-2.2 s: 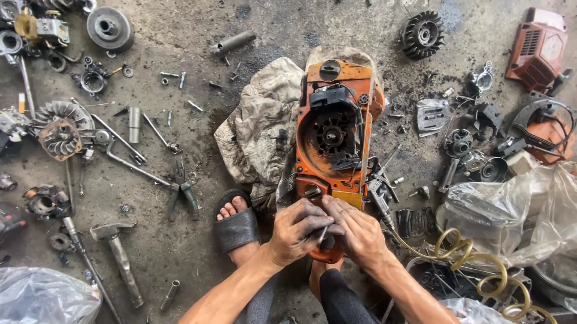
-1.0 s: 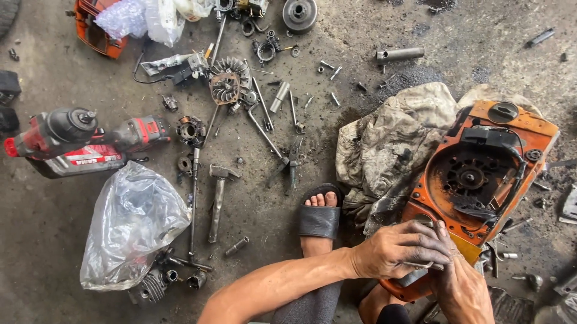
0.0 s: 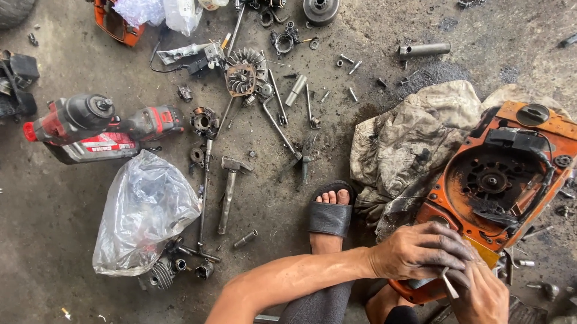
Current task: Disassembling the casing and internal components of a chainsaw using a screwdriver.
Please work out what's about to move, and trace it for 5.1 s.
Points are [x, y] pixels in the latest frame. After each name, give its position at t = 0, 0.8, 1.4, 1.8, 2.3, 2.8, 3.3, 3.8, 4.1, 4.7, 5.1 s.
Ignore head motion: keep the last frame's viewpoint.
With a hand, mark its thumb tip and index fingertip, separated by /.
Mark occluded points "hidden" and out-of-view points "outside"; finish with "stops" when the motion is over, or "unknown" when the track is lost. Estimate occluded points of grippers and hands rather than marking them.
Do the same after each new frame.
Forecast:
orange chainsaw body: [490, 193] [484, 201] [479, 201] [477, 201] [478, 199] [478, 199] [478, 199] [478, 199] [476, 203] [462, 181] [470, 195]
L-shaped metal key wrench: [449, 283] [445, 281] [468, 283] [439, 267] [424, 203] [454, 235] [437, 222] [506, 164] [574, 107] [560, 64] [559, 75]
small yellow plastic cover: [484, 253] [484, 253] [484, 253] [484, 253] [484, 253] [470, 258] [534, 304] [547, 262] stops
left hand: [449, 277]/[464, 265] [470, 281]/[470, 265] [483, 281]/[482, 272] [472, 292]/[465, 261] [427, 200]/[418, 201] [464, 262]/[462, 232] [446, 244]/[441, 242] [489, 133]/[499, 119] [556, 74]/[569, 68] [514, 63]/[527, 43] [515, 93]/[533, 83]
right hand: [445, 270]/[449, 271] [450, 269]/[461, 251] [467, 264]/[465, 250] [462, 265]/[467, 246] [576, 287]/outside [492, 282]/[506, 271] outside/[570, 322] outside outside [509, 147]/[522, 137] [517, 180]/[534, 171]

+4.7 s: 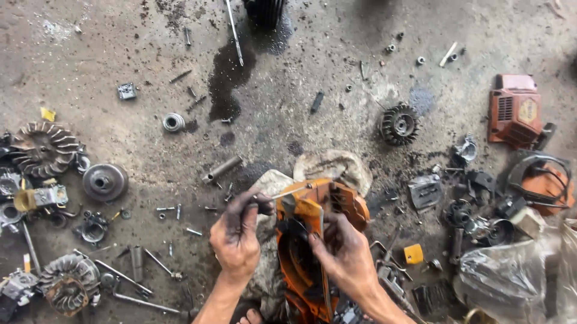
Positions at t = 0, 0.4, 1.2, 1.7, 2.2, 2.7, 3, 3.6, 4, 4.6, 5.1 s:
orange chainsaw body: [316, 252] [333, 247] [333, 246] [327, 255] [329, 265] [330, 263] [330, 263] [330, 263] [324, 263] [333, 261] [341, 257]
L-shaped metal key wrench: [284, 193] [298, 183] [315, 169] [360, 192] [412, 218] [471, 248] [429, 229] [357, 197] [322, 182] [347, 184] [351, 181]
air blow gun with coiled hose: [389, 279] [389, 279] [389, 279] [389, 279] [389, 279] [389, 279] [388, 279] [261, 238] [296, 196] [298, 190] [301, 195]
left hand: [254, 211]/[252, 192] [278, 217]/[284, 203] [299, 206]/[315, 196] [311, 205]/[320, 198] [305, 202]/[308, 194] [263, 307]/[263, 290] outside/[300, 320] [280, 252]/[287, 230] [320, 208]/[317, 204] [321, 195]/[317, 188] [325, 200]/[321, 187]
right hand: [310, 241]/[316, 221] [340, 243]/[348, 223] [346, 240]/[349, 220] [328, 200]/[314, 185] [328, 187]/[329, 194] [450, 248]/[453, 232] [389, 309]/[399, 289] [346, 308]/[343, 275] [315, 216]/[327, 176] [331, 209]/[334, 172] [339, 207]/[338, 171]

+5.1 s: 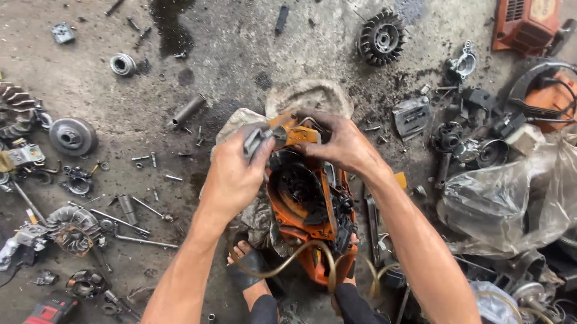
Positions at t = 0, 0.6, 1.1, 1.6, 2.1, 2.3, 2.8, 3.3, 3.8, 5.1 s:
orange chainsaw body: [311, 198] [308, 196] [305, 193] [304, 189] [296, 191] [298, 191] [279, 191] [282, 193] [285, 201] [304, 202]
L-shaped metal key wrench: [309, 121] [303, 120] [303, 120] [305, 119] [306, 116] [341, 85] [287, 95] hidden hidden [266, 122]
air blow gun with coiled hose: [257, 141] [266, 136] [250, 151] [277, 142] [234, 126] [215, 177] [229, 213] stops
green-handled pliers: [187, 246] [187, 246] [187, 246] [187, 246] [187, 246] [187, 246] hidden hidden hidden [144, 233]
left hand: [275, 145]/[275, 131] [277, 146]/[277, 132] [251, 154]/[259, 144] [280, 149]/[282, 133] [247, 129]/[255, 120] [224, 169]/[230, 160] [263, 124]/[242, 76] [251, 119]/[268, 93] [247, 126]/[247, 111] [197, 213]/[173, 212]
right hand: [294, 150]/[297, 111] [288, 149]/[297, 113] [289, 149]/[297, 111] [286, 149]/[296, 110] [293, 156]/[301, 116] [340, 100]/[336, 99] [289, 114]/[280, 104] [308, 125]/[278, 104] [282, 129]/[274, 120] [293, 130]/[282, 122]

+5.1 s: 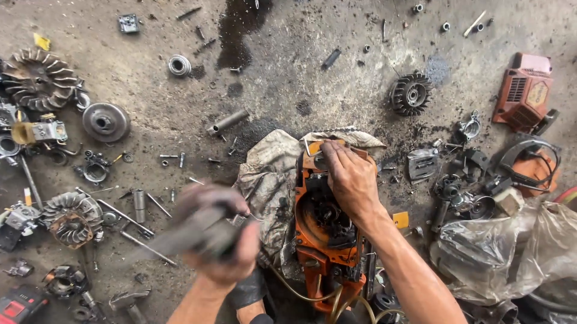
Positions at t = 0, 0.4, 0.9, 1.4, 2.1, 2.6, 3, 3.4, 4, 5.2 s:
orange chainsaw body: [332, 227] [331, 225] [330, 224] [334, 222] [333, 217] [332, 218] [333, 218] [333, 219] [338, 225] [346, 209]
L-shaped metal key wrench: [308, 147] [313, 146] [315, 145] [311, 153] [314, 164] [323, 163] [320, 162] hidden hidden [340, 145]
green-handled pliers: [198, 236] [173, 238] [242, 127] [288, 123] [301, 121] [303, 130] [290, 139] [278, 146] [308, 187] [195, 211]
left hand: [262, 224]/[239, 219] [289, 185]/[278, 159] [221, 140]/[217, 133] [272, 93]/[301, 92] [290, 95]/[294, 98] [309, 91]/[295, 93] [287, 98]/[277, 111] [277, 155]/[271, 131] [330, 200]/[306, 198] [313, 186]/[315, 161]
right hand: [332, 158]/[323, 149] [333, 158]/[326, 149] [333, 161]/[331, 149] [329, 160]/[330, 141] [331, 162]/[329, 142] [334, 159]/[333, 140] [329, 157]/[329, 138] [334, 154]/[330, 148] [329, 154]/[328, 135] [342, 174]/[367, 144]

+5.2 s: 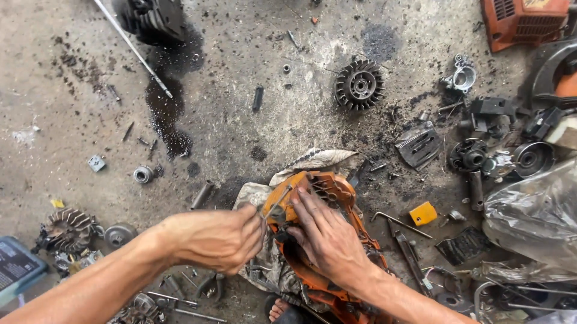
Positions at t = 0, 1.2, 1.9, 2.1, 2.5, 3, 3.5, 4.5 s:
orange chainsaw body: [325, 252] [317, 236] [318, 231] [319, 231] [318, 235] [327, 242] stops
L-shaped metal key wrench: [276, 203] [277, 200] [275, 196] [277, 195] [263, 205] [263, 203] [277, 199] [300, 174]
left hand: [251, 267]/[256, 231] [244, 247]/[245, 244] [256, 236]/[250, 235] [255, 239]/[257, 232] [238, 245]/[241, 228] [231, 231]/[231, 252] [254, 219]/[257, 267] [280, 192]/[279, 189]
right hand: [289, 232]/[294, 197] [286, 220]/[302, 194] [287, 217]/[300, 190] [288, 217]/[303, 191] [288, 219]/[302, 188] [266, 199]/[252, 206] [269, 200]/[252, 212] [301, 172]/[295, 170]

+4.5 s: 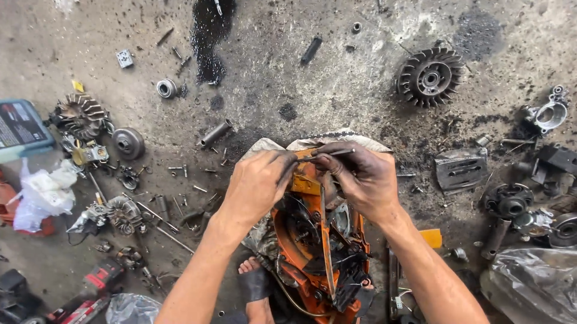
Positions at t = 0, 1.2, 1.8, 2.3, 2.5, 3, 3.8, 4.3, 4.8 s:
L-shaped metal key wrench: [325, 155] [328, 162] [276, 145] [322, 161] [323, 170] [314, 182] [302, 139] [274, 130] [321, 165]
left hand: [295, 166]/[295, 161] [293, 165]/[296, 161] [290, 150]/[289, 155] [290, 166]/[294, 163] [287, 167]/[293, 163] [284, 167]/[292, 165] [301, 150]/[296, 140] [293, 149]/[292, 155] [285, 166]/[289, 164]
right hand: [327, 154]/[321, 149] [339, 161]/[330, 157] [251, 122]/[256, 133] [333, 161]/[326, 152] [343, 174]/[337, 172] [332, 215]/[324, 199] [306, 96]/[294, 97] [252, 110]/[257, 122] [347, 169]/[336, 159]

